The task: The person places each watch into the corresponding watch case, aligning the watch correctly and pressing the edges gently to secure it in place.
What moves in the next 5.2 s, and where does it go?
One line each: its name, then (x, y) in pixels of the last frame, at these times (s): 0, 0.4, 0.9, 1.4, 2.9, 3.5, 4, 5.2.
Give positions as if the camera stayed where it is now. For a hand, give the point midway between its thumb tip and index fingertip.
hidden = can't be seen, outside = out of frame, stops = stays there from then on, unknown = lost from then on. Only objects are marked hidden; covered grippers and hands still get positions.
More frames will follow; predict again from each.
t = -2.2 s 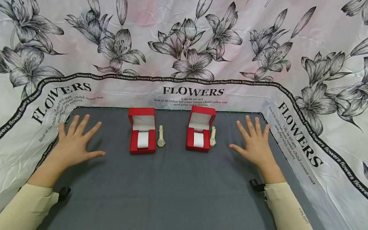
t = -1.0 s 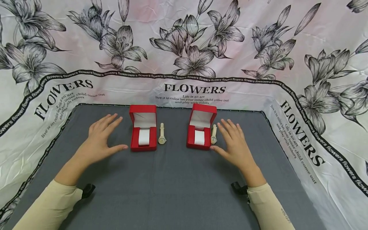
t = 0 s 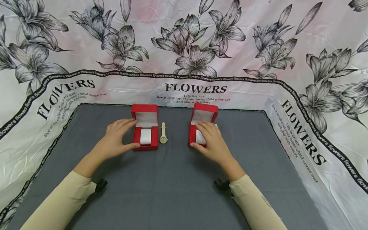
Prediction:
left hand: (142, 133) (143, 133) (145, 133) (146, 133) (150, 136) stops
right hand: (196, 134) (189, 133) (183, 134) (175, 135) (167, 139) (167, 138) (167, 137) (172, 138)

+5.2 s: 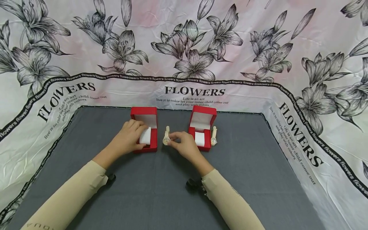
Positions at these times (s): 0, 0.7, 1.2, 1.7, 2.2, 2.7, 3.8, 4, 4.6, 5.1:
cream wristwatch: (166, 140) (173, 143) (177, 148) (182, 150) (178, 152) (175, 155) (172, 154) (171, 152) (166, 146) (165, 146)
white watch cushion: (145, 136) (147, 135) (153, 147) (161, 153) (165, 157) (167, 158) (168, 159) (167, 157) (162, 152) (162, 151)
left hand: (149, 135) (151, 135) (158, 147) (164, 152) (168, 156) (171, 158) (172, 158) (171, 156) (166, 150) (165, 150)
right hand: (172, 139) (179, 142) (182, 148) (187, 149) (182, 151) (180, 153) (178, 151) (177, 151) (174, 156) (174, 158)

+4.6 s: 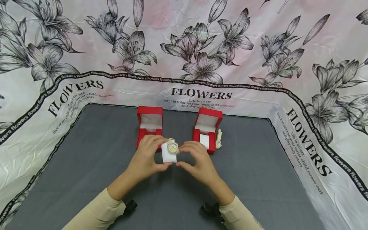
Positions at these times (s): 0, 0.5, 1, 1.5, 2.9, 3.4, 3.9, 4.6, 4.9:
cream wristwatch: (173, 148) (173, 147) (174, 146) (174, 146) (178, 151) (179, 151) stops
white watch cushion: (169, 153) (169, 152) (171, 152) (171, 151) (174, 152) (175, 153) (177, 154) stops

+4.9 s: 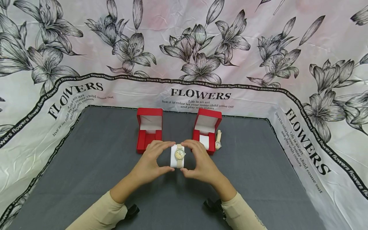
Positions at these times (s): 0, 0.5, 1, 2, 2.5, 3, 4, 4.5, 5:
cream wristwatch: (179, 155) (177, 154) (178, 154) (177, 155) (176, 155) (171, 149) (157, 136) (152, 131) (150, 130)
white watch cushion: (177, 156) (176, 156) (176, 156) (176, 155) (175, 155) (171, 151) (156, 137) (152, 133) (150, 131)
left hand: (178, 156) (176, 156) (177, 156) (176, 156) (175, 155) (171, 150) (157, 137) (152, 133) (150, 131)
right hand: (184, 156) (182, 155) (180, 154) (182, 152) (182, 154) (177, 150) (164, 137) (160, 132) (158, 131)

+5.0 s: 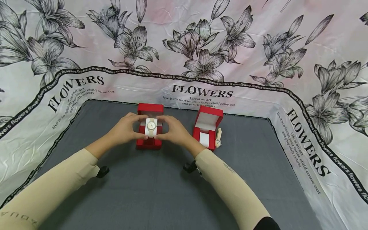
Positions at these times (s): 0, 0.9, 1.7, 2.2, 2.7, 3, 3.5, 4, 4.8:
cream wristwatch: (151, 126) (150, 129) (151, 131) stops
white watch cushion: (151, 128) (150, 131) (151, 133) stops

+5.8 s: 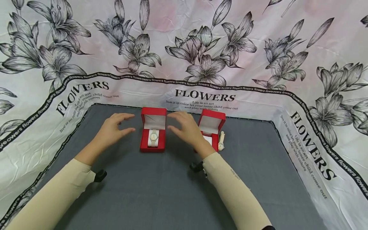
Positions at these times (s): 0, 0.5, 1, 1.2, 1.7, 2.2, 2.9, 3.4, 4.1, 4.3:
left hand: (139, 123) (139, 115) (145, 111) (146, 109) (147, 109) (148, 111) (146, 115) (146, 119) (146, 122) (146, 123)
right hand: (172, 121) (175, 115) (170, 113) (168, 112) (168, 112) (168, 113) (166, 117) (167, 120) (167, 123) (167, 123)

